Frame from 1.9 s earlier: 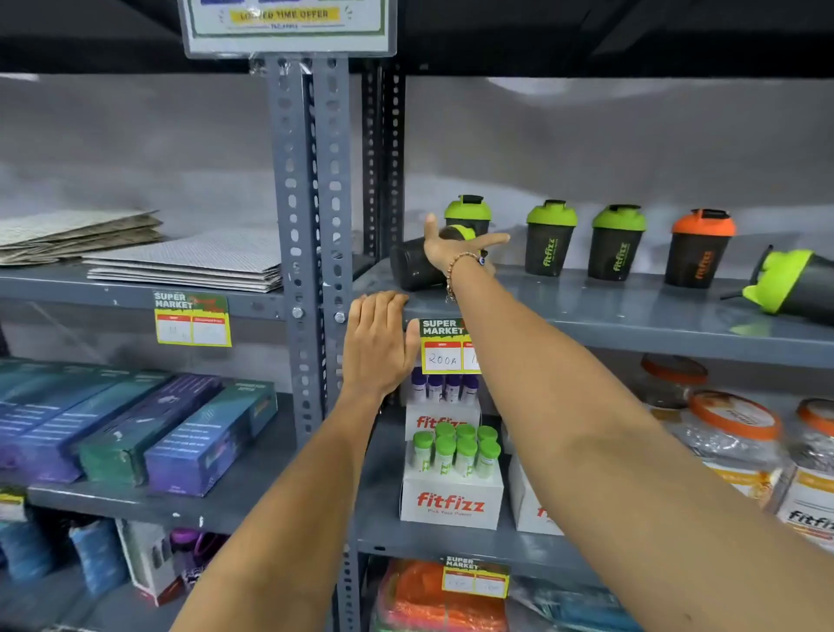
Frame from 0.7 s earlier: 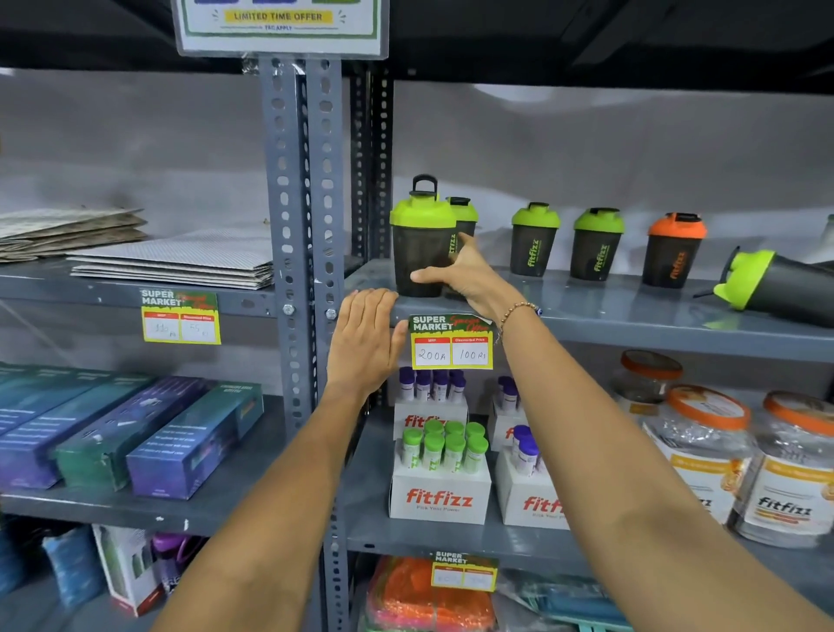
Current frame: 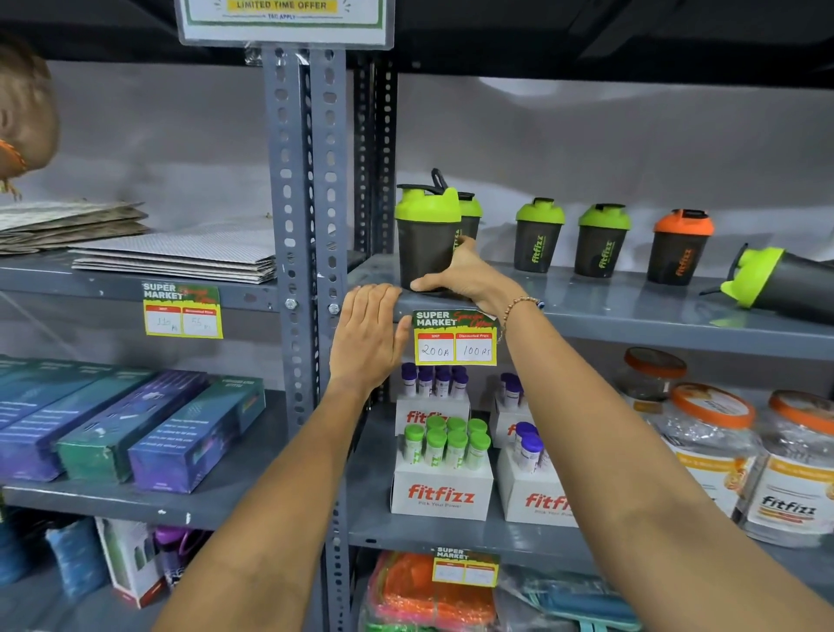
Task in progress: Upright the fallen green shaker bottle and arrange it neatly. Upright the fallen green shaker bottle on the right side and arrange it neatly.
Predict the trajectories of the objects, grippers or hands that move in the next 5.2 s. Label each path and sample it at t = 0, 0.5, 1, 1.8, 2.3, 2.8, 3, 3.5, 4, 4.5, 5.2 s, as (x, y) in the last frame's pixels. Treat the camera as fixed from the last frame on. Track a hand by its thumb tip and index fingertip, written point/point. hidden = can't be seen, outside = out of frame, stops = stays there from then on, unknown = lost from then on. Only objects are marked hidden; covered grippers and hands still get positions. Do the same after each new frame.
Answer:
large black shaker bottle with green lid: (784, 283) (784, 283) (784, 283) (784, 283) (784, 283) (826, 287) (826, 286) (829, 289) (700, 233) (548, 239) (525, 244)
left hand: (402, 312)/(388, 291) (403, 311)/(389, 291) (402, 312)/(388, 291) (402, 311)/(389, 291) (427, 310)/(420, 296) (598, 323)/(567, 320) (598, 324)/(565, 319) (603, 321)/(566, 319) (557, 324)/(523, 313) (469, 313)/(451, 303) (463, 313)/(447, 301)
right hand: (413, 287)/(451, 255) (413, 291)/(459, 245) (417, 292)/(448, 249) (423, 285)/(447, 252) (455, 279)/(477, 243) (749, 290)/(759, 249) (791, 289)/(812, 252) (774, 309)/(812, 262) (639, 245)/(668, 231) (512, 241)/(568, 234) (496, 278)/(546, 246)

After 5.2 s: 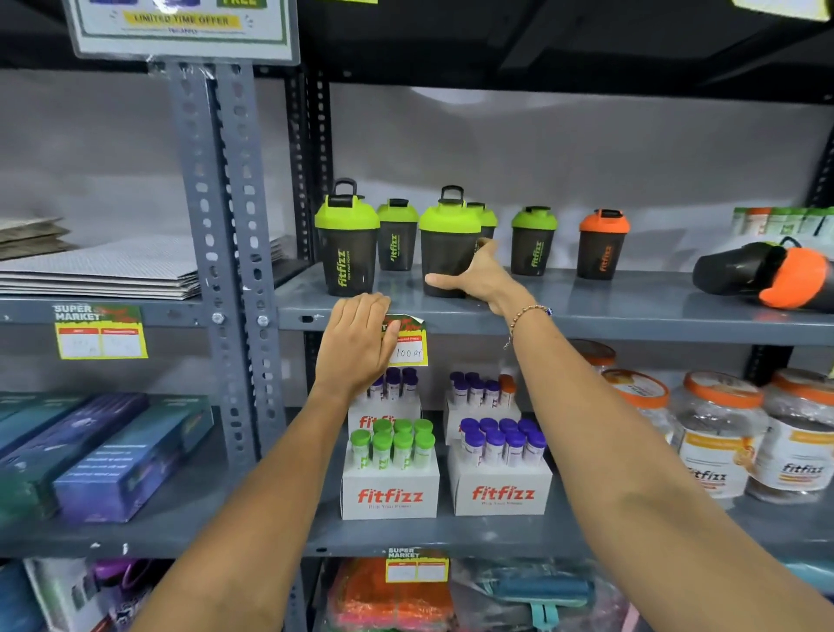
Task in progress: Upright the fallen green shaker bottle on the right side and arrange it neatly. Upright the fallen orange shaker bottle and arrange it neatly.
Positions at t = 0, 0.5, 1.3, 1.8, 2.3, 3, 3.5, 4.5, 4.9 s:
large black shaker bottle with orange lid: (800, 279) (800, 279) (800, 279) (800, 279) (800, 279) (800, 279) (800, 279) (700, 265) (622, 255)
left hand: (393, 317)/(379, 306) (392, 319)/(378, 304) (393, 319)/(379, 304) (393, 318)/(379, 304) (393, 318)/(379, 304) (432, 322)/(416, 309) (597, 322)/(568, 327) (605, 317)/(572, 319) (598, 319)/(571, 313)
right hand: (425, 281)/(475, 248) (436, 281)/(476, 245) (432, 296)/(477, 253) (429, 294)/(469, 248) (429, 294)/(467, 259) (478, 287)/(520, 248) (704, 286)/(709, 258) (732, 294)/(765, 252) (627, 261)/(659, 253)

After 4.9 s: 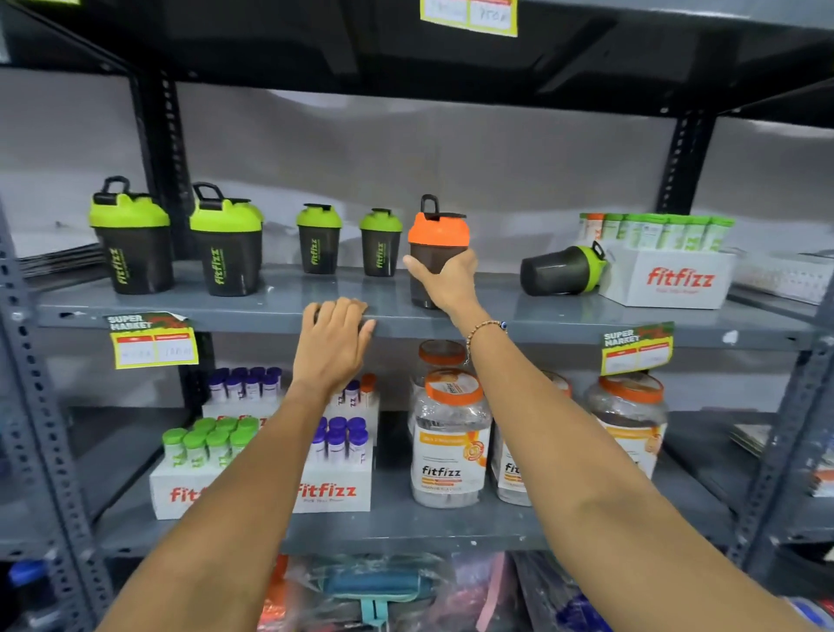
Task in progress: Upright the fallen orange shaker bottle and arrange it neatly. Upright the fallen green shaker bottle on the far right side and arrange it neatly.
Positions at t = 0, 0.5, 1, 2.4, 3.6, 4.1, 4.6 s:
large black shaker bottle with orange lid: (438, 257) (429, 257) (425, 259) (424, 258) stops
right hand: (401, 262)/(455, 255) (404, 290)/(467, 252) (395, 290)/(459, 254) (408, 300)/(454, 259) (543, 254)/(560, 280) unknown

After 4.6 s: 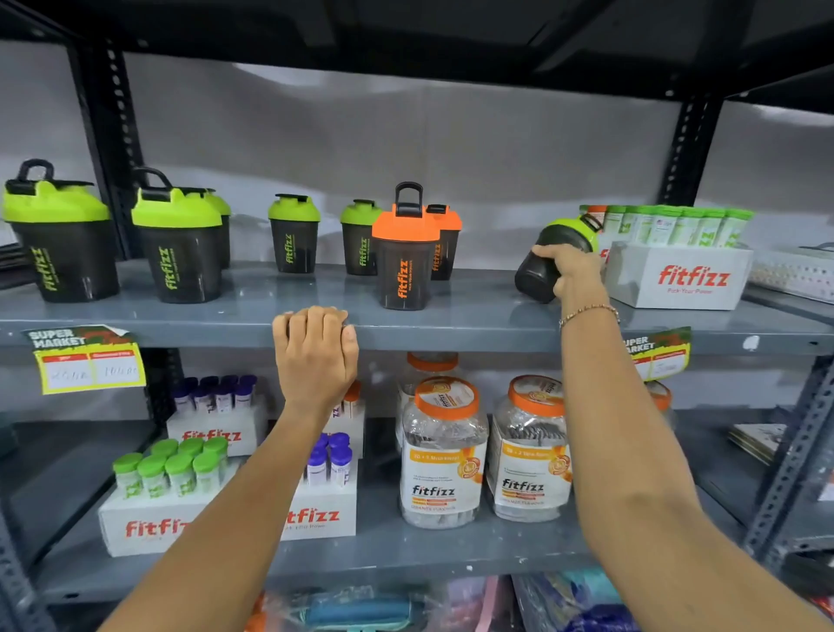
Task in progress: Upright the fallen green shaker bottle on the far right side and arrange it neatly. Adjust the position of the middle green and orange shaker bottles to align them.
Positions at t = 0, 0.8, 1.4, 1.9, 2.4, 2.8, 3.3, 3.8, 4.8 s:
large black shaker bottle with orange lid: (405, 257) (405, 257) (405, 257) (405, 257) (405, 257) (405, 257) (405, 257) (405, 257) (450, 256)
large black shaker bottle with green lid: (556, 258) (297, 242) (307, 253) (295, 249) (296, 251) (292, 251) (289, 250) (285, 248) (356, 251)
left hand: (339, 319)/(330, 318) (262, 325)/(250, 321) (257, 327)/(249, 320) (258, 326)/(249, 321) (257, 327)/(249, 322) (259, 326)/(251, 322) (260, 327)/(252, 325) (297, 278)/(250, 235) (363, 300)/(351, 273)
right hand: (529, 241)/(572, 256) (257, 277)/(322, 231) (281, 288)/(349, 246) (255, 287)/(339, 258) (276, 299)/(337, 269) (277, 304)/(329, 265) (270, 298)/(323, 262) (422, 243)/(451, 231) (442, 299)/(448, 268)

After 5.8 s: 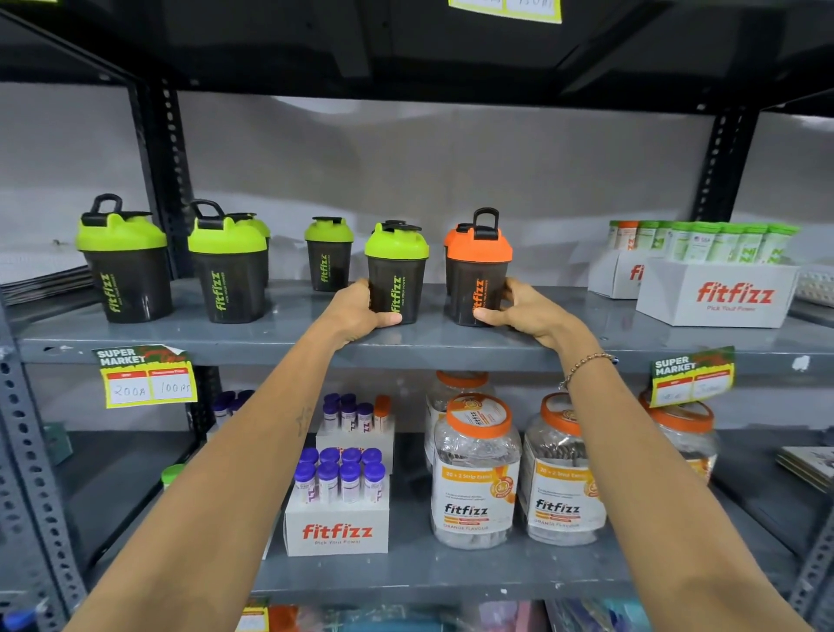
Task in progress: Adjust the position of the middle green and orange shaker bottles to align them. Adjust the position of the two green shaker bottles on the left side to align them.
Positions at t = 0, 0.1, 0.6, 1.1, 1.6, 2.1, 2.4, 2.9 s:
large black shaker bottle with green lid: (126, 267) (126, 267) (126, 267) (135, 267) (169, 267) (206, 266) stops
large black shaker bottle with green lid: (229, 270) (229, 270) (229, 270) (233, 269) (278, 269) (292, 270) stops
left hand: (398, 320)/(382, 297) (396, 322)/(378, 297) (248, 285)/(241, 283) (141, 326)/(108, 276) (168, 318)/(164, 291) (201, 314)/(187, 284) stops
right hand: (473, 317)/(482, 285) (475, 318)/(493, 285) (392, 303)/(390, 296) (216, 316)/(293, 272) (269, 315)/(285, 290) (287, 315)/(296, 290) stops

